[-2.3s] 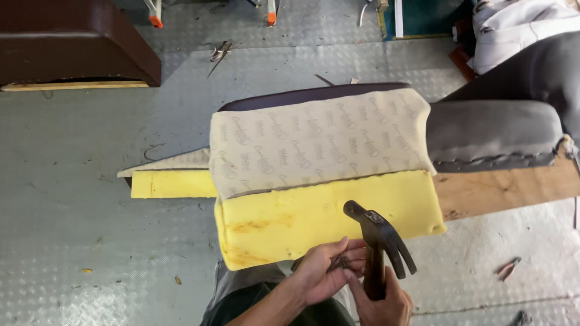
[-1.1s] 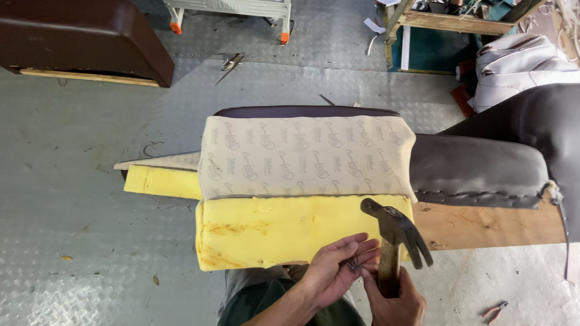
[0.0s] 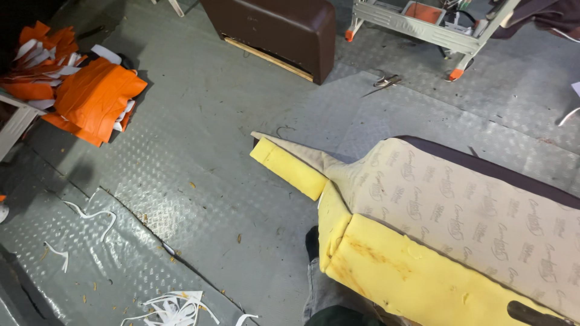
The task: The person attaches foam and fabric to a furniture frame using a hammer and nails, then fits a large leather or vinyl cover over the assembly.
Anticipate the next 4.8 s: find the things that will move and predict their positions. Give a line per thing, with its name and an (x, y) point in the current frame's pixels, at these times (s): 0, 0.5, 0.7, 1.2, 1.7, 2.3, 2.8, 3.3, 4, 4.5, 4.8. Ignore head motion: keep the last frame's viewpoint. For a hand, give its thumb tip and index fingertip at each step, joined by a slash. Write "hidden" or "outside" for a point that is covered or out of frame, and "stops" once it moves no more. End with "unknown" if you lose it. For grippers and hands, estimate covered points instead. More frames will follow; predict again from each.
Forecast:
claw hammer with wooden handle: (536, 317) outside outside outside outside outside outside outside outside outside outside
single dark nail: hidden (459, 303) hidden hidden hidden hidden hidden hidden hidden (514, 304) (514, 304)
left hand: outside (460, 309)/(456, 306) (506, 305)/(499, 301) (513, 303)/(506, 301) (518, 306)/(512, 300) (509, 308)/(509, 300) (509, 305)/(505, 293) (506, 307)/(501, 300) (507, 306)/(502, 301) (495, 303)/(490, 296) (494, 302)/(493, 295)
right hand: (397, 302)/(405, 302) outside outside outside outside outside outside outside outside outside outside

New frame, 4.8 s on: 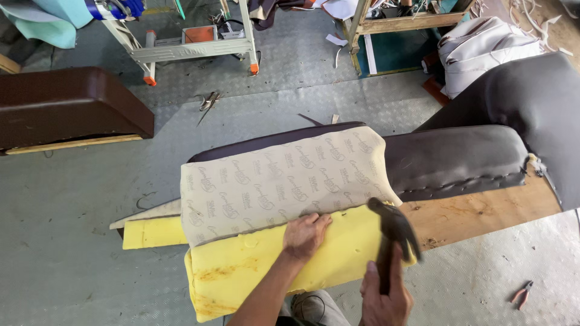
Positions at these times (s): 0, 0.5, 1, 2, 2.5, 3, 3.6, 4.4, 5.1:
claw hammer with wooden handle: (388, 243) (381, 248) (401, 246) (366, 235) (385, 250) (402, 264) (400, 250) (412, 271) (405, 264)
left hand: (329, 222)/(327, 217) (326, 220)/(326, 217) (331, 218)/(330, 217) (341, 217)/(345, 215) (322, 223)/(329, 211) stops
right hand: (370, 268)/(396, 245) (356, 262)/(377, 245) (380, 270)/(416, 246) (351, 257)/(377, 235) (360, 271)/(389, 253) (366, 274)/(402, 261) (369, 270)/(407, 256) (365, 270)/(403, 262) (366, 274)/(405, 267)

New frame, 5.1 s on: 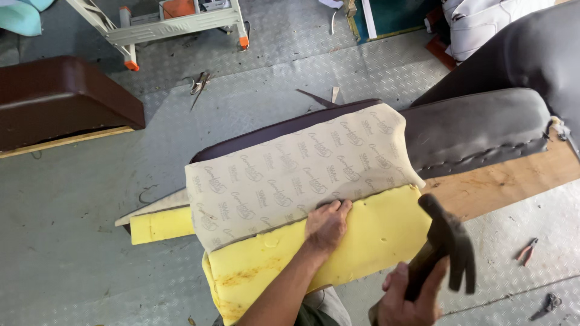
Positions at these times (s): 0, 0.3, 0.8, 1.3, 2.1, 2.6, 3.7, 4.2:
claw hammer with wooden handle: (435, 252) (416, 238) (385, 227) (395, 225) (391, 227) stops
handful of dark nails: hidden hidden hidden (328, 235) (327, 252) (330, 255) hidden hidden
left hand: (342, 216)/(348, 202) (344, 215)/(349, 204) (345, 211)/(348, 200) (324, 215)/(342, 214) (318, 235)/(339, 227) (325, 235)/(345, 229) (311, 242)/(310, 243) (305, 218)/(304, 215)
right hand: (395, 264)/(434, 254) (387, 257)/(415, 239) (374, 255)/(398, 232) (382, 256)/(404, 227) (336, 265)/(340, 254) (339, 259)/(343, 256) (313, 243)/(320, 209) (311, 236)/(317, 207)

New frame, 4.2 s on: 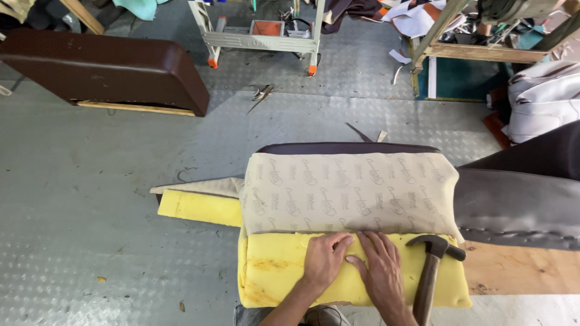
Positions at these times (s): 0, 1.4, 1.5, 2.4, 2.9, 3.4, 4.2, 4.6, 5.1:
claw hammer with wooden handle: (430, 269) (433, 271) (435, 272) (402, 268) (386, 274) (414, 281) (433, 283) (453, 297) (408, 286)
left hand: (351, 239)/(349, 235) (362, 242)/(359, 239) (361, 241)/(358, 237) (355, 246)/(357, 240) (359, 246)/(357, 242) (357, 246)/(356, 242) (343, 246)/(350, 238) stops
right hand: (349, 259)/(361, 232) (417, 289)/(442, 284) (419, 290)/(442, 285) (385, 295)/(406, 270) (379, 297)/(397, 274) (400, 314)/(424, 289) (400, 303)/(425, 284) (417, 310)/(441, 290) (389, 298)/(412, 277)

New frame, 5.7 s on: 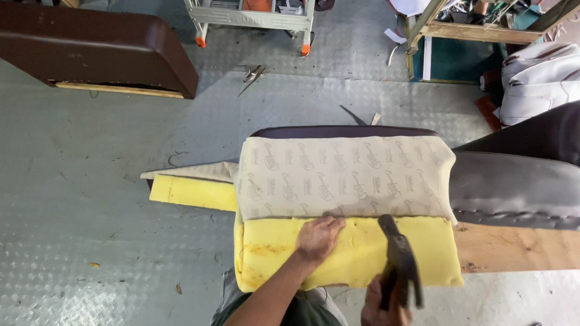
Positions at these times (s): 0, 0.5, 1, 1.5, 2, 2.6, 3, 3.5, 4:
claw hammer with wooden handle: (396, 267) (420, 251) (408, 257) (408, 257) (408, 257) (408, 257) (410, 253) (418, 251) (348, 250)
handful of dark nails: hidden (329, 237) (341, 249) (341, 251) hidden hidden hidden hidden hidden
left hand: (336, 229)/(342, 220) (328, 210)/(348, 222) (334, 223)/(359, 230) (336, 226)/(360, 233) (343, 234)/(353, 245) (343, 255)/(342, 253) (324, 230)/(320, 228) (322, 229)/(321, 226) (323, 228)/(323, 224)
right hand: (370, 278)/(389, 259) (407, 274)/(426, 259) (348, 261)/(353, 252) (350, 261)/(353, 260) (360, 259)/(359, 259) (362, 269)/(361, 265) (398, 269)/(418, 258) (406, 267)/(424, 255) (346, 271)/(356, 250)

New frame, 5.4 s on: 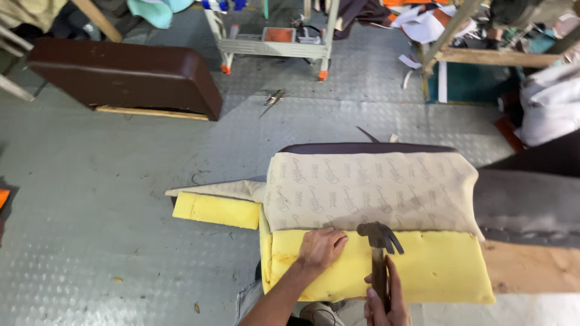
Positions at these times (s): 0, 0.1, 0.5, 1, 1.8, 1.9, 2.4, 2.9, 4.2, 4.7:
claw hammer with wooden handle: (378, 258) (374, 263) (358, 277) (363, 283) (374, 295) (359, 282) (370, 278) (373, 294) (416, 285) (416, 285)
left hand: (345, 240)/(342, 239) (346, 239)/(342, 240) (352, 242)/(349, 241) (355, 241)/(353, 239) (344, 239)/(343, 237) (343, 239)/(342, 237) (343, 238)/(341, 239) (342, 238)/(339, 239) (340, 268)/(356, 270) (338, 275)/(353, 275)
right hand: (370, 293)/(391, 263) (368, 295)/(387, 269) (339, 296)/(369, 284) unknown

